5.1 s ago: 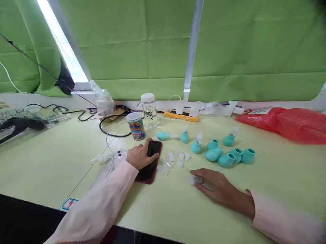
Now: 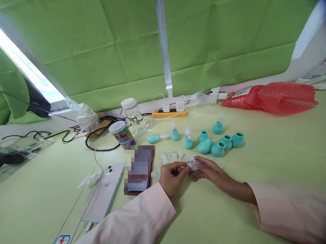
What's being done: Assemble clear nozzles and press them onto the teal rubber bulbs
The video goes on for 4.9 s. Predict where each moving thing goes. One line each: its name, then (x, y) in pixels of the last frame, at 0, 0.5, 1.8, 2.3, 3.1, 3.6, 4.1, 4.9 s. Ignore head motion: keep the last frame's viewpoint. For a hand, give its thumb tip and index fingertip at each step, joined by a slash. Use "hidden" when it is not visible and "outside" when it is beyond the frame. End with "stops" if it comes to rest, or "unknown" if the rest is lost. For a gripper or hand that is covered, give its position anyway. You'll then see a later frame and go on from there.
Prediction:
clear plastic nozzle: (194, 163) (193, 164) (192, 164) (193, 165) (195, 169) (192, 170) (189, 163) (194, 168)
teal rubber bulb: (205, 146) (205, 146) (205, 146) (205, 146) (205, 146) (204, 147) (199, 147) (213, 168)
left hand: (189, 167)/(189, 166) (188, 168)/(188, 168) (188, 169)/(192, 167) (189, 169)/(190, 163) (197, 176)/(194, 167) (194, 174)/(192, 165) (190, 168)/(187, 160) (192, 173)/(194, 164)
right hand: (196, 162)/(190, 165) (195, 163)/(190, 166) (195, 164)/(188, 159) (196, 165)/(190, 160) (198, 170)/(191, 164) (208, 149)/(205, 148) (205, 153)/(198, 146) (215, 178)/(210, 162)

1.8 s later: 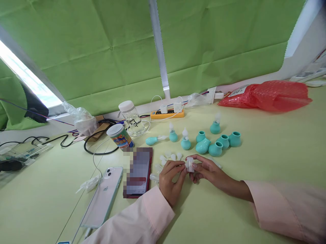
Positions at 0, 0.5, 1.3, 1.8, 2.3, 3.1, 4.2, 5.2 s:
clear plastic nozzle: (190, 165) (191, 166) (193, 170) (190, 171) (187, 164) (192, 170) (199, 180) (201, 171)
teal rubber bulb: (202, 146) (202, 146) (202, 146) (201, 147) (197, 148) (210, 169) (212, 179) (215, 179)
left hand: (186, 171)/(190, 169) (186, 170)/(188, 164) (194, 177)/(191, 168) (192, 175)/(190, 166) (188, 169)/(185, 161) (189, 174)/(192, 165) (197, 189)/(206, 180) (180, 157)/(179, 154)
right hand: (193, 165)/(186, 160) (193, 167)/(187, 161) (195, 171)/(189, 165) (205, 149)/(203, 148) (202, 153)/(196, 147) (212, 178)/(207, 163) (207, 194)/(200, 174) (205, 179)/(204, 171)

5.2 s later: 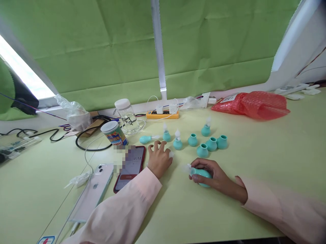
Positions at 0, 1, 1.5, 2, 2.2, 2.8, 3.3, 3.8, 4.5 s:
clear plastic nozzle: (189, 169) (187, 173) (188, 174) (188, 174) (187, 172) (187, 174) (170, 143) (164, 138) (163, 138)
teal rubber bulb: (202, 177) (205, 178) (205, 180) (204, 180) (203, 178) (203, 178) (178, 152) (165, 144) (164, 145)
white nozzle tip: (171, 155) (178, 171) (179, 173) (179, 173) (179, 170) (179, 171) (164, 139) (162, 133) (162, 134)
left hand: (172, 156)/(171, 153) (180, 175)/(181, 167) (179, 174)/(182, 173) (182, 175)/(185, 173) (181, 173)/(183, 170) (183, 174)/(188, 174) (169, 143)/(171, 140) (164, 137)/(164, 131) (160, 156)/(163, 145)
right hand: (192, 176)/(192, 170) (194, 180)/(191, 170) (194, 182)/(190, 172) (192, 182)/(191, 172) (192, 181)/(191, 172) (192, 181)/(191, 173) (194, 184)/(191, 160) (193, 185)/(187, 171) (193, 180)/(188, 173)

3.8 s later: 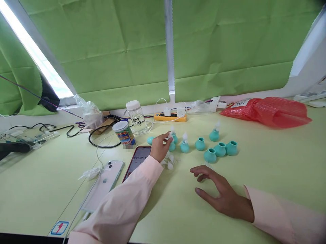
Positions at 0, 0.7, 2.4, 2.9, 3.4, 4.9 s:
clear plastic nozzle: hidden hidden hidden hidden (195, 241) (191, 180)
left hand: (172, 138)/(172, 133) (167, 157)/(170, 146) unknown
right hand: (199, 188)/(193, 173) (199, 183)/(195, 176) (201, 184)/(197, 185) (200, 185)/(197, 186) (213, 160)/(209, 160) (196, 184)/(194, 178)

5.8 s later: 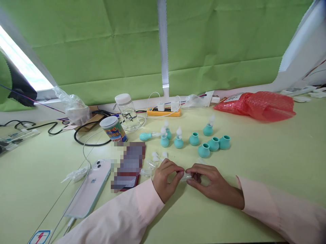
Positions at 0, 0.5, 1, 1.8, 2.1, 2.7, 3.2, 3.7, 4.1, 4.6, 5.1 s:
clear plastic nozzle: (186, 176) (186, 175) (186, 175) (186, 179) (185, 177) (182, 175) (177, 169) (178, 166) (179, 168) (178, 171) (177, 177)
teal rubber bulb: (204, 150) (204, 150) (204, 150) (204, 150) (204, 150) (204, 150) (204, 151) (200, 167) (197, 175) (197, 177) (193, 182)
left hand: (183, 173)/(187, 173) (185, 181)/(190, 172) (188, 181)/(191, 172) (190, 185)/(188, 177) (188, 183)/(187, 172) (185, 179)/(184, 170) (180, 174)/(177, 163) (179, 171)/(177, 158) (181, 171)/(175, 165) (183, 172)/(180, 171) (178, 168)/(173, 184)
right hand: (190, 182)/(185, 175) (189, 177)/(187, 176) (190, 178)/(187, 176) (191, 183)/(187, 178) (190, 182)/(187, 178) (194, 176)/(190, 167) (201, 153)/(203, 146) (197, 171)/(197, 164) (191, 179)/(189, 172) (190, 180)/(189, 173) (187, 186)/(186, 178)

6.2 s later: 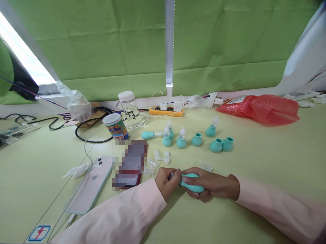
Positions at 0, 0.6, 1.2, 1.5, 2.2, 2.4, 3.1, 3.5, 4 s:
clear plastic nozzle: (176, 178) (169, 159) (194, 193) (192, 187) (183, 174) (180, 171) (181, 174) (179, 172) (193, 156)
teal rubber bulb: (193, 183) (173, 171) (183, 197) (182, 193) (175, 181) (172, 178) (173, 182) (172, 180) (183, 172)
white nozzle tip: (167, 155) (167, 155) (167, 155) (171, 153) (180, 150) (195, 160) (187, 172) (184, 169) (199, 148)
left hand: (181, 169)/(175, 186) (172, 162)/(175, 158) (196, 198)/(192, 189) (193, 193)/(190, 188) (187, 176)/(184, 180) (185, 175)/(184, 179) (187, 179)/(186, 181) (185, 176)/(184, 177) (174, 172)/(178, 158)
right hand: (182, 179)/(186, 185) (191, 156)/(187, 157) (178, 164)/(169, 153) unknown

